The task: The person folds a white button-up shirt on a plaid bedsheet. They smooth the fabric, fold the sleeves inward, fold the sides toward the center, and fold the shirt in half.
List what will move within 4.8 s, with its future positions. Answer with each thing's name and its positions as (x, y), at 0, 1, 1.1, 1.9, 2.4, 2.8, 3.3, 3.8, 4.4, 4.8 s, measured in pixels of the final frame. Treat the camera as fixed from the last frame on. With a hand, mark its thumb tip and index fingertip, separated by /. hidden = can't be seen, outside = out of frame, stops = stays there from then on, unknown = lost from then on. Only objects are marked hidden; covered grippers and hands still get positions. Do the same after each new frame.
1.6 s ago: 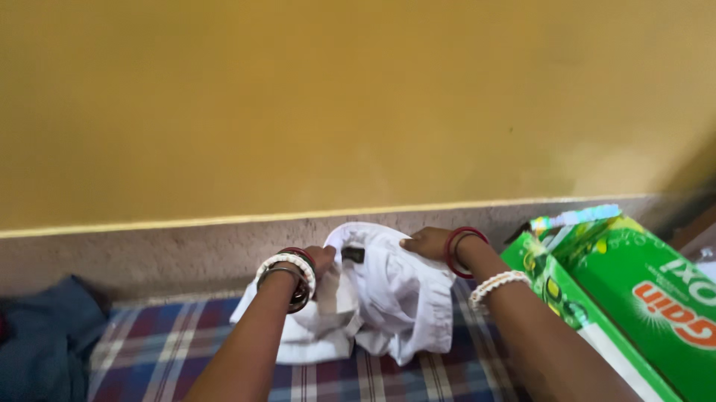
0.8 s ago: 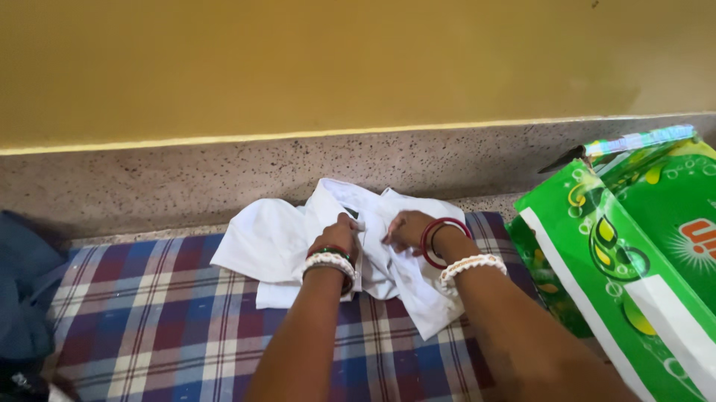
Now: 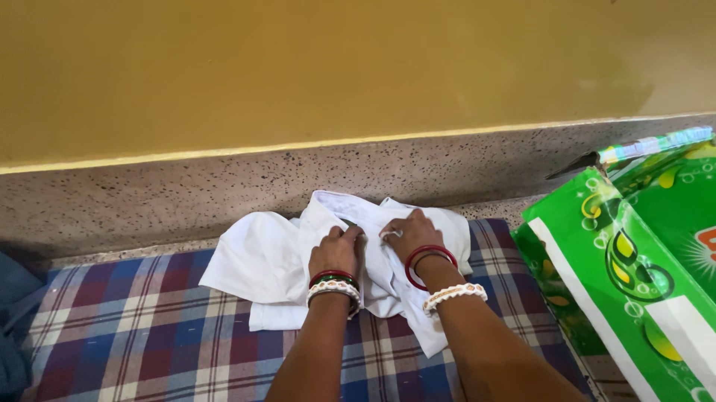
white button-up shirt: (358, 264) (354, 279) (352, 272) (371, 274) (370, 277) (371, 278) (371, 273) (373, 275) (372, 280) (373, 282)
left hand: (360, 240)/(360, 237) (367, 197)/(370, 185) (364, 189)/(374, 182) (388, 163)/(394, 162) (376, 168)/(380, 160) (383, 174)/(381, 170) (383, 175)/(374, 175) (379, 183)/(382, 177) (389, 201)/(392, 206) (394, 209)/(395, 212)
right hand: (385, 241)/(386, 236) (386, 201)/(387, 183) (391, 202)/(392, 186) (397, 178)/(406, 160) (389, 177)/(401, 167) (393, 173)/(398, 170) (395, 180)/(396, 169) (403, 179)/(405, 172) (411, 202)/(410, 195) (415, 212)/(417, 210)

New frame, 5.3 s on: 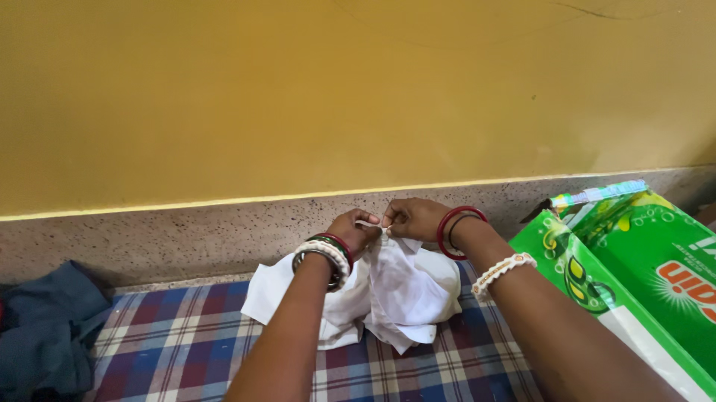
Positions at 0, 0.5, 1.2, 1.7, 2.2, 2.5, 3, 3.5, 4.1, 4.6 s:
white button-up shirt: (362, 290) (364, 288) (362, 288) (366, 282) (367, 283) (367, 281) (365, 273) (359, 271) stops
left hand: (381, 230)/(377, 224) (371, 221)/(364, 215) (367, 231)/(364, 222) (368, 217)/(359, 216) (379, 243)/(377, 248) (375, 255)/(369, 247) (354, 220)/(356, 226) (344, 205)/(354, 204) (339, 227)/(359, 205) (339, 226)/(358, 202)
right hand: (388, 233)/(389, 227) (379, 230)/(387, 220) (377, 238)/(375, 222) (391, 212)/(398, 204) (389, 214)/(393, 205) (396, 210)/(398, 208) (384, 214)/(385, 209) (371, 215)/(377, 210) (382, 221)/(380, 226) (370, 231)/(374, 232)

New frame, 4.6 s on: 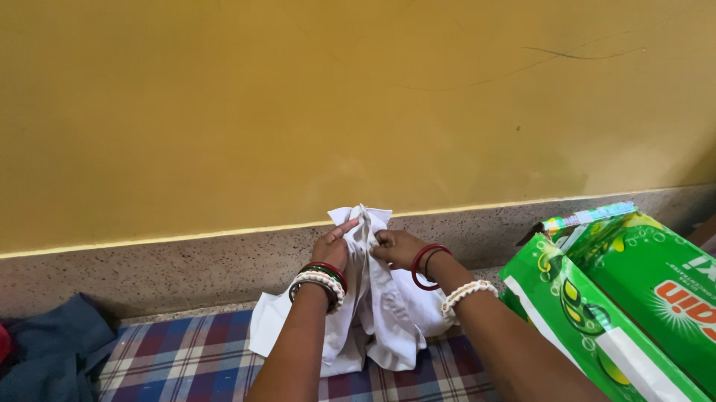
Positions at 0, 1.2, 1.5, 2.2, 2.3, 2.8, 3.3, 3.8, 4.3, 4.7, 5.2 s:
left hand: (340, 248)/(358, 224) (374, 241)/(369, 241) (369, 243)/(365, 244) (367, 251)/(368, 261) (366, 251)/(368, 263) (362, 253)/(364, 265) (359, 249)/(360, 257) (359, 244)/(364, 254) (353, 246)/(356, 252) stops
right hand: (370, 252)/(374, 254) (376, 241)/(380, 241) (373, 243)/(376, 242) (375, 251)/(377, 243) (375, 252)/(376, 243) (371, 249)/(373, 241) (377, 246)/(370, 248) (367, 250)/(368, 249) (359, 255)/(362, 242) stops

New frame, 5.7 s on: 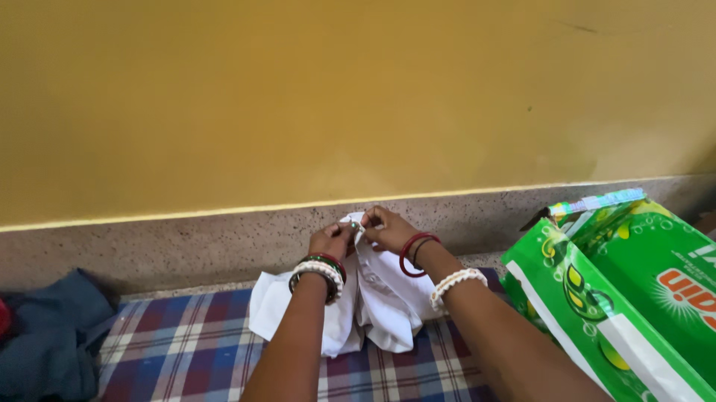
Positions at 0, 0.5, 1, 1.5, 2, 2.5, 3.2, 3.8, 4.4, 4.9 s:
left hand: (352, 225)/(355, 228) (354, 227)/(355, 231) (347, 225)/(344, 227) (351, 229)/(349, 233) (357, 232)/(354, 226) (353, 229)/(346, 228) (355, 245)/(350, 244) (364, 259)/(358, 254) (357, 254)/(351, 253) (352, 266)/(349, 267)
right hand: (363, 233)/(363, 226) (362, 234)/(363, 225) (360, 231)/(360, 231) (361, 234)/(363, 237) (369, 227)/(370, 235) (358, 256)/(366, 254) (370, 236)/(377, 237) (371, 229)/(373, 234) (377, 258)/(370, 247) (357, 250)/(354, 245)

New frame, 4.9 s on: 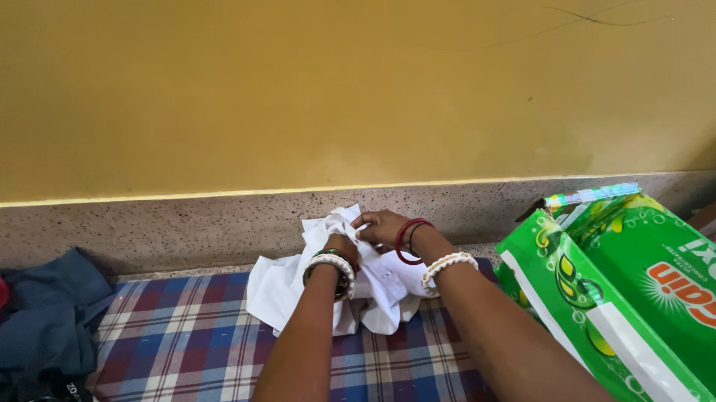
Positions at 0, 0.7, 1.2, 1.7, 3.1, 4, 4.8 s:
left hand: (351, 254)/(348, 256) (365, 256)/(356, 252) (362, 213)/(366, 226) (368, 219)/(369, 231) (358, 220)/(360, 231) (349, 212)/(352, 216) (346, 212)/(347, 215)
right hand: (356, 237)/(353, 232) (382, 232)/(393, 234) (374, 209)/(375, 204) (372, 215)/(377, 211) (370, 217)/(366, 216) (359, 214)/(359, 205) (354, 218)/(361, 214)

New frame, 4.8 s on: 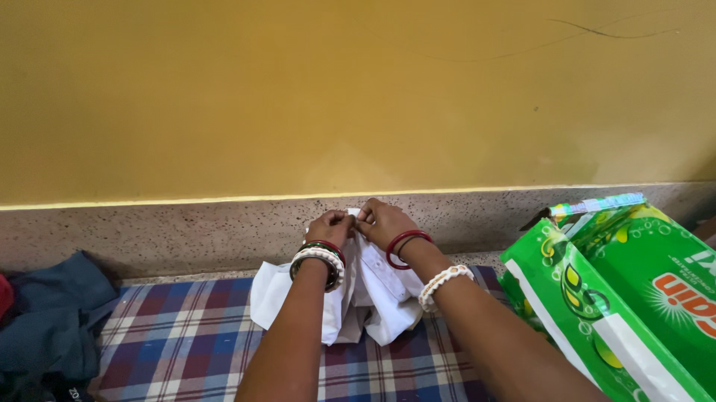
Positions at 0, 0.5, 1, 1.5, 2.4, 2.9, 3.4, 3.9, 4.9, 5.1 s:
white button-up shirt: (352, 279) (353, 280) (353, 279) (354, 282) (358, 277) (354, 274) (360, 264) (359, 261) (359, 279) (358, 276)
left hand: (349, 218)/(349, 220) (355, 217)/(353, 226) (353, 219)/(358, 226) (363, 237)/(363, 233) (362, 231)/(356, 234) (362, 252)/(352, 251) (369, 229)/(358, 228) (374, 201)/(375, 194) (381, 231)/(368, 228) (374, 227)/(368, 231)
right hand: (357, 224)/(365, 220) (364, 223)/(367, 216) (363, 222)/(364, 224) (369, 227)/(371, 233) (371, 238)/(380, 238) (367, 234)/(369, 236) (375, 232)/(384, 237) (381, 201)/(385, 206) (382, 220)/(385, 211) (381, 217)/(385, 208)

